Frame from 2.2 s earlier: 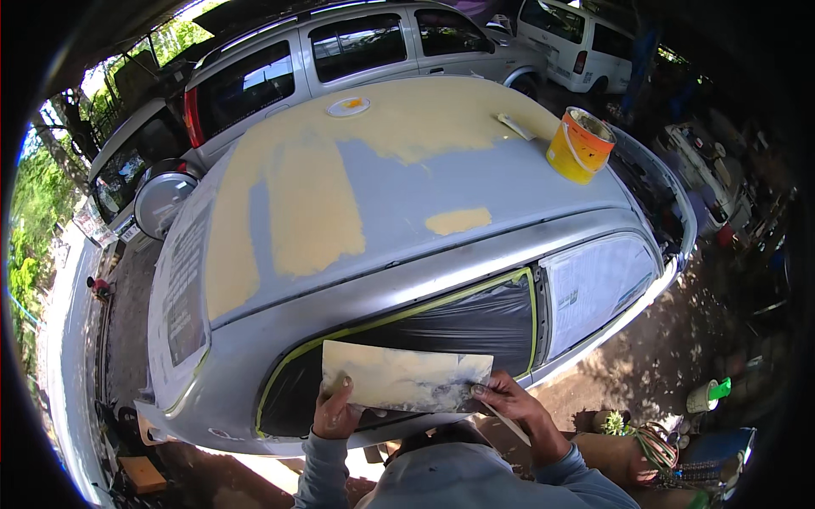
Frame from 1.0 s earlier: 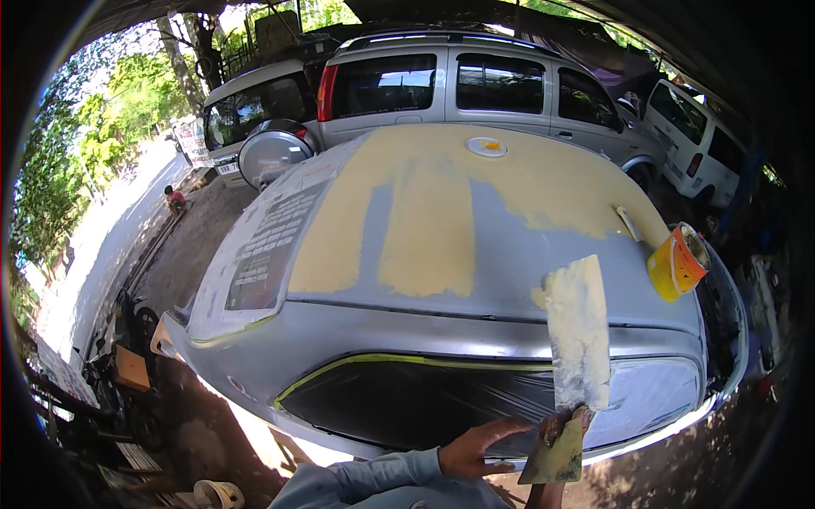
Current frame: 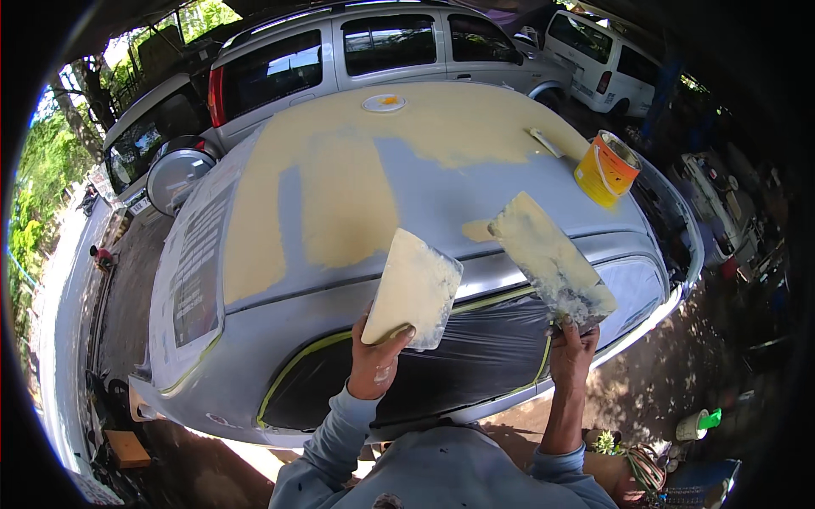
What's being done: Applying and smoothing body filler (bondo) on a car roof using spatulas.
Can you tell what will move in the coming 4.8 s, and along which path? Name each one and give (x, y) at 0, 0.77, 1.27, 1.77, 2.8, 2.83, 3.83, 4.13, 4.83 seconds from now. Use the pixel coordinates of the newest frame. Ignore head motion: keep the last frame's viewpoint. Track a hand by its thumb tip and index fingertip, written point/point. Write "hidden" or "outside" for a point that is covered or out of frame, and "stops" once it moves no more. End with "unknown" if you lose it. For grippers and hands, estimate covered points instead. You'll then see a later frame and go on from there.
long rectangular metal spatula: (551, 261) (624, 310) (629, 217) (611, 226) (620, 215) stops
short filler spreader: (414, 290) (471, 266) (507, 162) (554, 124) (602, 160) (602, 162) (588, 154) (598, 155) (596, 164)
orange and yellow filler can: (606, 169) (606, 169) (606, 169) (598, 170) (590, 177) (591, 177) (594, 173) stops
left hand: (408, 332)/(392, 299) (459, 287)/(461, 259) (493, 191)/(499, 157) (553, 119)/(548, 114) (597, 169)/(595, 167) (596, 169)/(595, 167) (588, 158)/(587, 155) (599, 166)/(602, 165) (597, 176)/(597, 175)
right hand: (570, 316)/(580, 301) (648, 274)/(628, 259) (637, 183)/(627, 183) (601, 205)/(594, 212) (620, 180)/(614, 182) (621, 180)/(615, 182) (619, 174)/(612, 171) stops

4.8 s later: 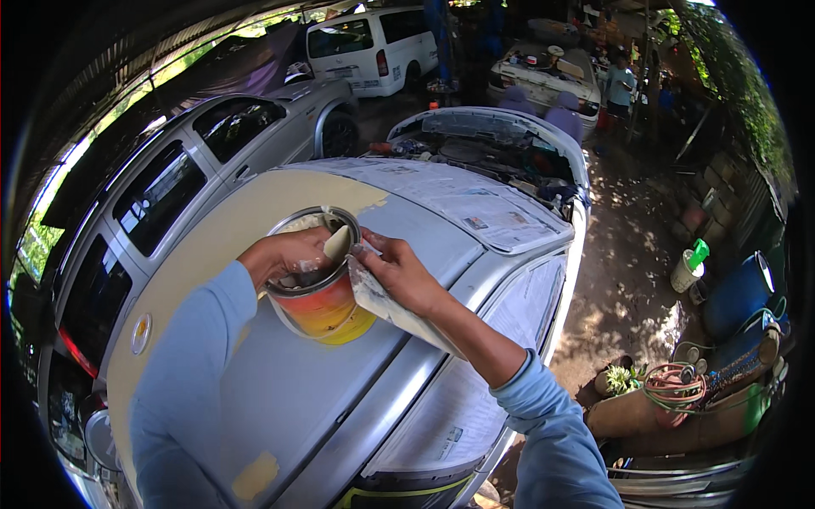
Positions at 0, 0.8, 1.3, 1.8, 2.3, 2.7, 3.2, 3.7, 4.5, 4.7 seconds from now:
long rectangular metal spatula: (399, 308) (418, 305) (410, 289) (462, 323) (353, 432) (260, 499) outside outside hidden hidden
short filler spreader: (335, 246) (352, 250) (301, 232) (241, 182) (164, 466) outside outside hidden hidden hidden
left hand: (342, 270)/(353, 252) (345, 270)/(354, 259) (309, 227)/(323, 220) (230, 181)/(244, 166) (168, 487)/(156, 454) outside unknown
right hand: (360, 250)/(359, 233) (371, 249)/(372, 239) (376, 245)/(375, 236) (460, 247)/(439, 270) (402, 381)/(373, 367) (275, 488)/(251, 478) outside outside unknown

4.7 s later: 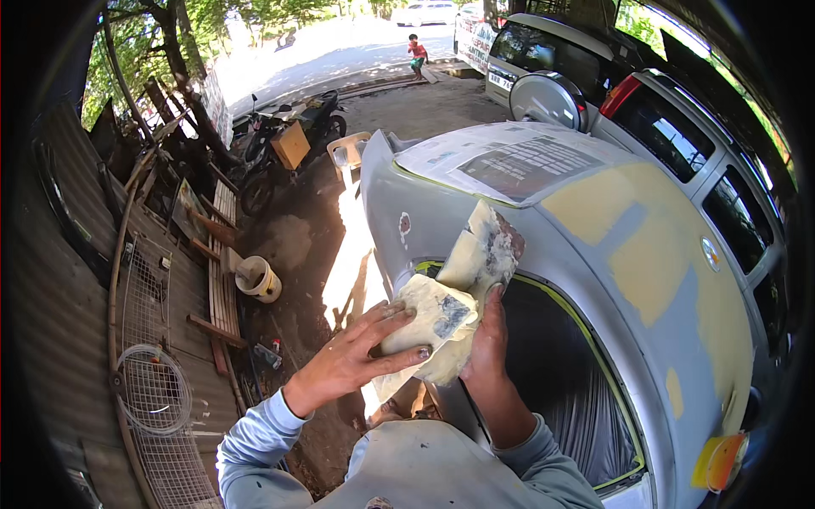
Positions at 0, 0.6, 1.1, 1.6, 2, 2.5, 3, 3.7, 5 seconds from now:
long rectangular metal spatula: (474, 280) (400, 284) (380, 266) (357, 277) (356, 274) (364, 261) (360, 254) (369, 245) (379, 269)
short filler spreader: (424, 328) (332, 321) (298, 356) (259, 324) (278, 327) (276, 320) (297, 335) (305, 345) (301, 345)
left hand: (392, 363)/(429, 356) (308, 355)/(335, 333) (290, 383)/(293, 344) (272, 356)/(254, 337) (296, 357)/(266, 340) (290, 355)/(261, 337) (302, 357)/(291, 331) (308, 367)/(307, 350) (309, 379)/(319, 355)
right hand: (499, 288)/(460, 273) (420, 280)/(392, 272) (405, 250)/(381, 243) (380, 259)/(361, 252) (379, 254)/(362, 252) (385, 241)/(368, 238) (380, 239)/(371, 245) (384, 224)/(371, 226) (398, 246)/(380, 242)

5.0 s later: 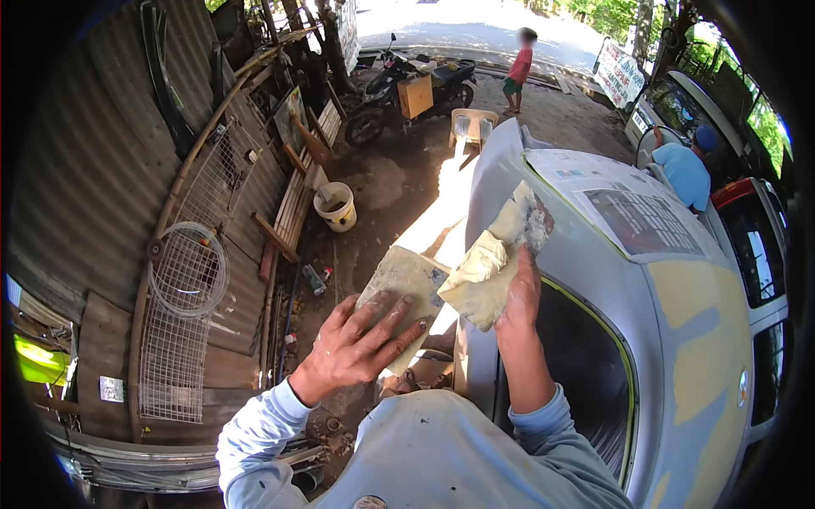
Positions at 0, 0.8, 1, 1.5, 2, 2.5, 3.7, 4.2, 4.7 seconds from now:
long rectangular metal spatula: (497, 257) (530, 283) (545, 309) (653, 438) (672, 507) outside outside outside (685, 487)
short filler spreader: (401, 303) (410, 304) (415, 288) (568, 269) (723, 344) (749, 371) (741, 373) (748, 371) (729, 442)
left hand: (392, 339)/(417, 321) (392, 337)/(417, 319) (398, 311)/(414, 291) (558, 273)/(574, 269) (714, 341)/(732, 354) (748, 365)/(747, 376) (742, 371)/(742, 378) (747, 370)/(748, 374) (729, 431)/(729, 444)
right hand: (526, 245)/(507, 232) (558, 274)/(531, 266) (572, 300)/(547, 289) (673, 441)/(668, 422) outside/(685, 503) outside outside outside (689, 500)/(691, 483)

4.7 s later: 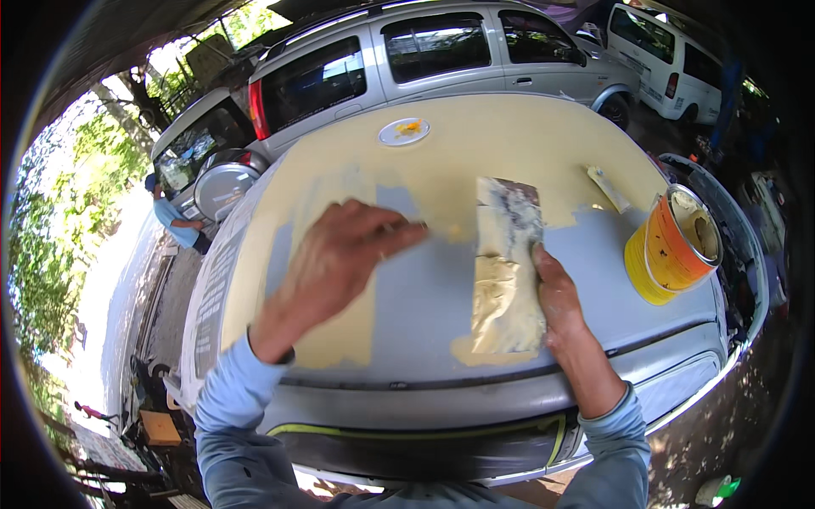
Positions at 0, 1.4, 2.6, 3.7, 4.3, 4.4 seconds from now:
long rectangular metal spatula: (508, 265) outside outside outside outside outside
short filler spreader: (407, 234) outside outside outside outside outside
left hand: (381, 248)/(412, 232) outside outside outside outside outside
right hand: (538, 244)/(507, 245) outside outside outside outside outside

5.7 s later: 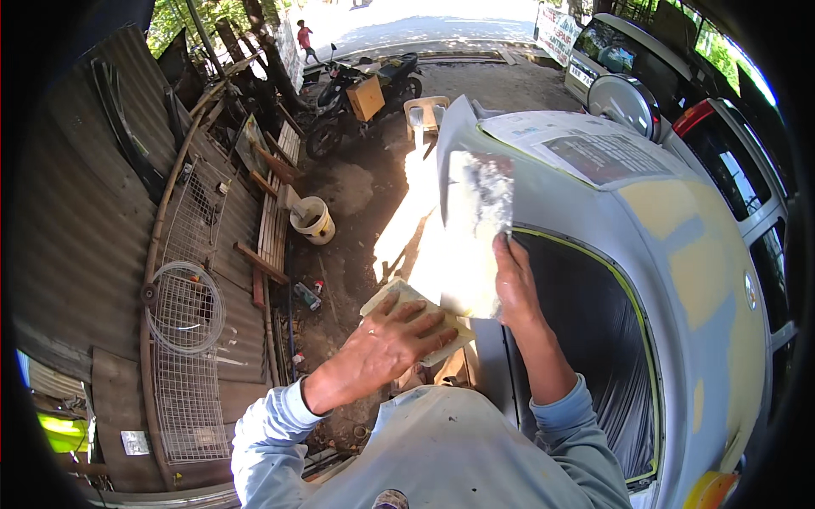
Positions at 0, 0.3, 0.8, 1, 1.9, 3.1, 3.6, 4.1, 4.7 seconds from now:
long rectangular metal spatula: (478, 234) (471, 249) (463, 266) (477, 260) (463, 250) (471, 247) (507, 231) (486, 255) (484, 233)
short filler spreader: (418, 321) (426, 310) (427, 309) (381, 301) (437, 311) (438, 282) (440, 297) (421, 291) (446, 303)
left hand: (423, 349)/(452, 325) (437, 355)/(436, 301) (429, 345)/(433, 295) (396, 337)/(403, 293) (441, 356)/(461, 315) (440, 327)/(462, 288) (441, 345)/(458, 297) (425, 313)/(446, 280) (450, 353)/(472, 313)
right hand: (505, 232)/(482, 234) (498, 252)/(469, 246) (479, 273)/(455, 268) (493, 268)/(471, 262) (486, 259)/(468, 271) (501, 262)/(490, 282) (534, 246)/(509, 254) (507, 261)/(487, 264) (511, 250)/(501, 275)

